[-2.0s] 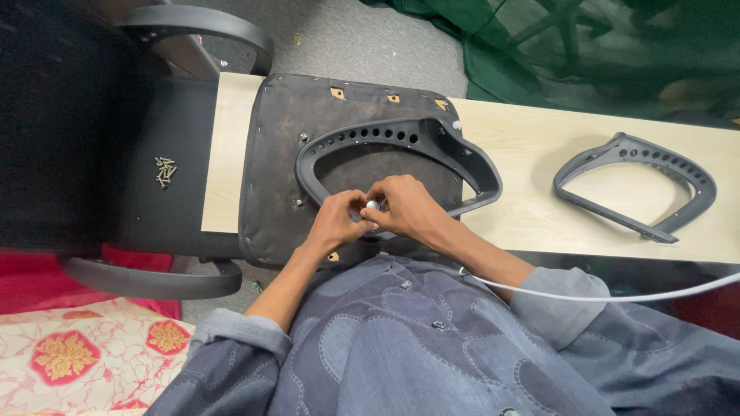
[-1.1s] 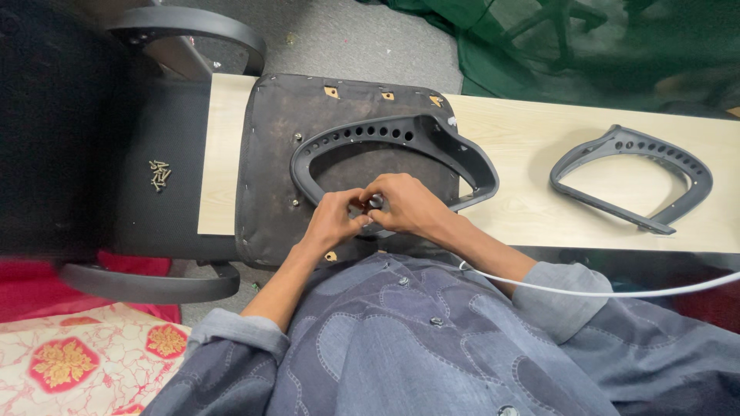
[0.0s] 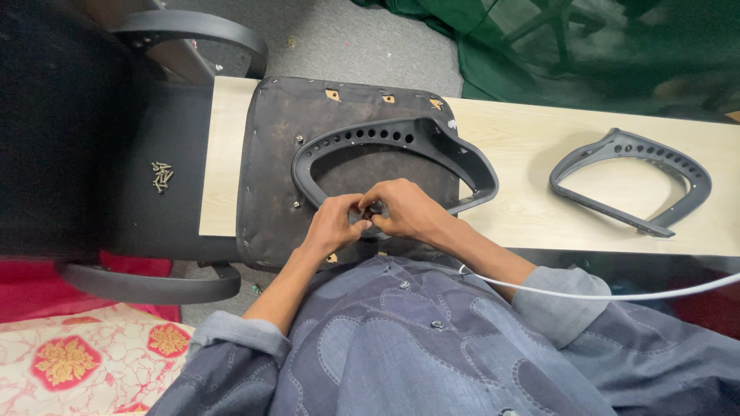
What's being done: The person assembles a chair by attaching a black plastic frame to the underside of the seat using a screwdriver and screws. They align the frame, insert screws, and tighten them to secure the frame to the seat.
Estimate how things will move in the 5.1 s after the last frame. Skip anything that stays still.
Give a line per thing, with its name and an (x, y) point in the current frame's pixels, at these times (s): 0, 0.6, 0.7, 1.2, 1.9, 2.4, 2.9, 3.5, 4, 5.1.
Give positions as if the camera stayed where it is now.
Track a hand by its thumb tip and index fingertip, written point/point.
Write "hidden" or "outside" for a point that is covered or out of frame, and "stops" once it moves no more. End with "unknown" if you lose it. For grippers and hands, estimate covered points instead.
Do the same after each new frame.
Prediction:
screwdriver with red and black handle: (371, 210) (369, 209) (367, 207) (367, 207) (371, 206) (373, 206) (377, 208) (377, 207) (383, 206) (384, 222)
left hand: (369, 224)/(368, 203) (368, 225)/(363, 207) (369, 225)/(361, 206) (369, 223)/(361, 207) (373, 223)/(366, 199) (373, 225)/(366, 202) (372, 225)/(367, 205) (369, 229)/(364, 205) (349, 254)/(357, 214) (350, 241)/(360, 221)
right hand: (373, 219)/(362, 206) (368, 218)/(361, 203) (368, 217)/(364, 202) (369, 216)/(364, 201) (370, 213)/(366, 199) (371, 215)/(366, 199) (375, 218)/(366, 205) (381, 217)/(368, 205) (381, 204)/(388, 191) (389, 220)/(396, 214)

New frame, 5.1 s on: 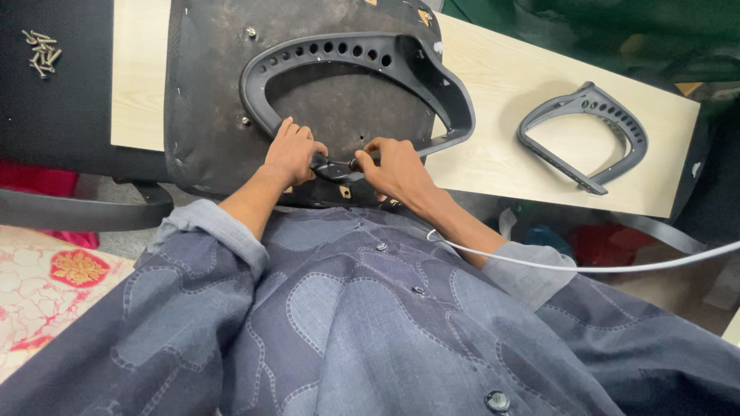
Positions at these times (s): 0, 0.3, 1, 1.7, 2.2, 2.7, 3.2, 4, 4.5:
left hand: (311, 177)/(324, 155) (307, 171)/(325, 154) (333, 147)/(329, 160) (319, 155)/(322, 160) (339, 154)/(343, 164) (340, 151)/(349, 167) (331, 152)/(335, 167) (340, 170)/(344, 146) (342, 168)/(343, 141)
right hand: (363, 161)/(370, 154) (362, 165)/(357, 144) (352, 164)/(351, 146) (359, 146)/(361, 147) (340, 176)/(338, 154) (347, 176)/(337, 150) (346, 175)/(336, 155) (340, 169)/(335, 147) (342, 166)/(337, 144)

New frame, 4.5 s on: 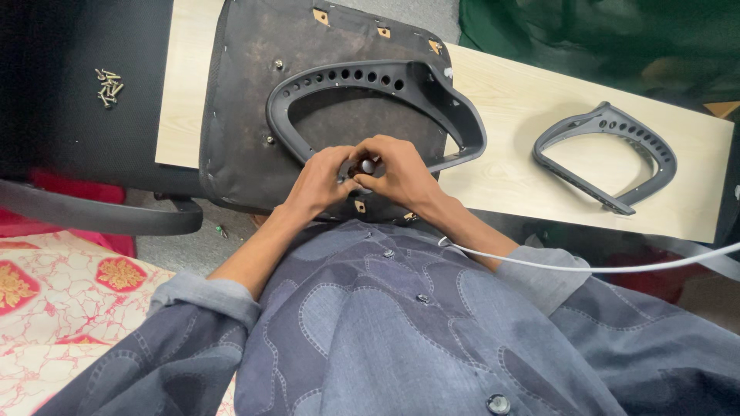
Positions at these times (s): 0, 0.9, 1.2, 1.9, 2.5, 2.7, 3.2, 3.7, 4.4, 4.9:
left hand: (358, 181)/(359, 155) (354, 177)/(349, 159) (356, 179)/(355, 158) (354, 177)/(352, 159) (354, 183)/(342, 167) (353, 180)/(344, 161) (351, 177)/(346, 160) (350, 180)/(345, 160) (356, 178)/(351, 159) (322, 179)/(334, 166)
right hand: (358, 179)/(353, 158) (353, 180)/(356, 154) (365, 177)/(352, 153) (361, 178)/(354, 154) (362, 182)/(353, 157) (351, 182)/(352, 157) (349, 180)/(348, 156) (353, 181)/(345, 156) (356, 182)/(354, 159) (373, 186)/(364, 168)

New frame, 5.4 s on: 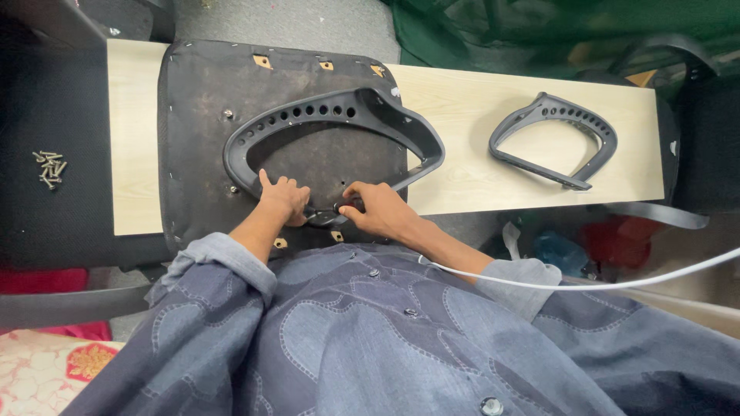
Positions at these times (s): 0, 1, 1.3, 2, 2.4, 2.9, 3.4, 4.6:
black plastic armrest frame with holes: (336, 109) (334, 120) (332, 122) (332, 121) (332, 121) (331, 120) (332, 122) (337, 124)
screwdriver with red and black handle: (347, 203) (349, 204) (350, 205) (349, 216) (342, 224) (372, 210) stops
left hand: (302, 220)/(303, 199) (303, 232)/(312, 228) (300, 230)/(309, 228) (302, 229)/(310, 228) (302, 229)/(309, 229) (310, 227)/(317, 221) (312, 236)/(318, 227) (317, 239)/(322, 223)
right hand: (342, 210)/(347, 196) (353, 211)/(350, 190) (353, 208)/(355, 192) (363, 227)/(350, 209) (362, 242)/(344, 232) (381, 223)/(371, 204) (384, 221)/(377, 204) (384, 220)/(379, 203)

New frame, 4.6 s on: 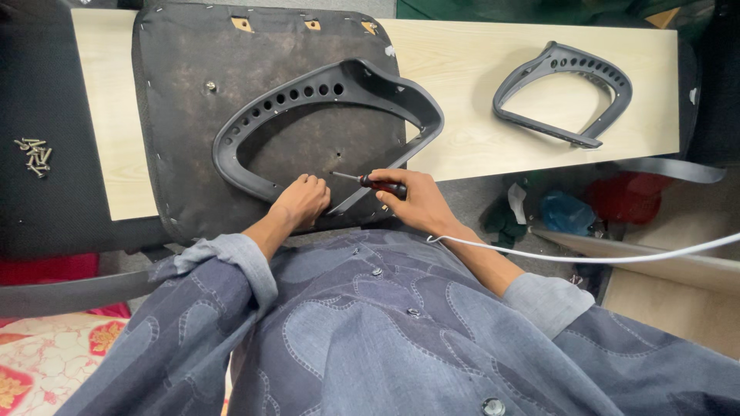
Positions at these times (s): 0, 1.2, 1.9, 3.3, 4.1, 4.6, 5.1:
left hand: (312, 212)/(317, 196) (313, 210)/(318, 194) (286, 164)/(287, 173) (279, 156)/(282, 148) (285, 143)/(287, 136) (277, 155)/(274, 148) (236, 156)/(203, 133)
right hand: (378, 196)/(372, 176) (379, 193)/(373, 173) (379, 194)/(372, 176) (379, 191)/(372, 174) (380, 190)/(374, 173) (379, 186)/(377, 167) (386, 187)/(376, 195)

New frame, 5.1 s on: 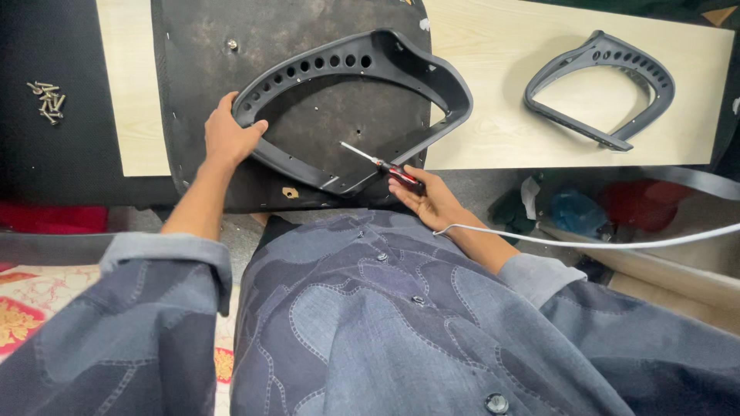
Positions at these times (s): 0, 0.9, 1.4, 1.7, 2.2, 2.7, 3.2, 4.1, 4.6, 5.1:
black plastic armrest frame with holes: (349, 59) (367, 79) (298, 51) (275, 59) (283, 68) (295, 75) (297, 75) (267, 89) (268, 92) (273, 94)
screwdriver with red and black handle: (385, 166) (453, 158) (446, 93) (430, 66) (442, 100) (458, 104) (431, 148) (442, 120) (418, 168) (410, 170)
left hand: (261, 120)/(231, 94) (301, 177)/(298, 158) (291, 190)/(280, 169) (288, 197)/(280, 181) (321, 192)/(329, 200) (339, 194)/(344, 214) (328, 152)/(283, 141) (331, 149)/(282, 161) (358, 155)/(349, 136) (378, 194)/(374, 168)
right hand: (408, 167)/(397, 174) (411, 179)/(428, 176) (401, 129)/(422, 123) (386, 109)/(406, 99) (399, 135)/(421, 124) (417, 135)/(435, 128) (395, 169)/(405, 166) (416, 158)/(425, 144) (418, 185)/(423, 169) (418, 174)/(417, 167)

